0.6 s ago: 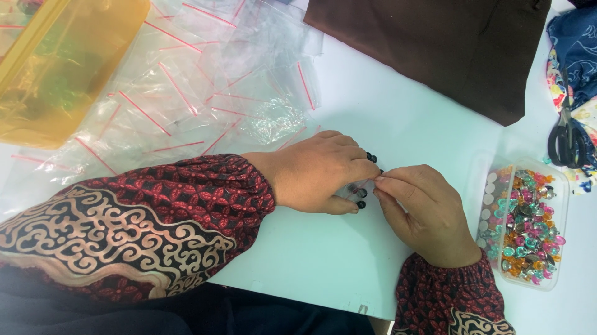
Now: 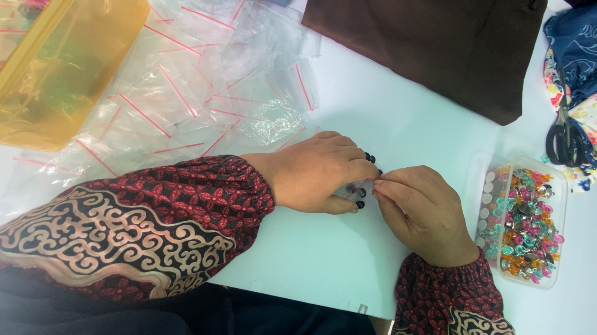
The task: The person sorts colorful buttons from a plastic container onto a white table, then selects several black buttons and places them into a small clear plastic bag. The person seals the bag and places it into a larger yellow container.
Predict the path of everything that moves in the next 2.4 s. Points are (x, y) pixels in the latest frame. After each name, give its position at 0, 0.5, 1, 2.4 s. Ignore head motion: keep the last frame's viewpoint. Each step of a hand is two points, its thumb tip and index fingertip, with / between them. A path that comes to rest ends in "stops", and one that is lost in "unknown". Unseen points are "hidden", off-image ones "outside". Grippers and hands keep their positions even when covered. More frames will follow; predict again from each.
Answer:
small clear plastic bag: (356, 191) (354, 188) (355, 189) (361, 174)
left hand: (356, 205)/(370, 178) (358, 205)/(377, 178) (356, 209)/(378, 179) (367, 205)/(386, 160)
right hand: (376, 186)/(375, 186) (415, 184)/(411, 169) (396, 183)/(391, 174) (381, 237)/(381, 229)

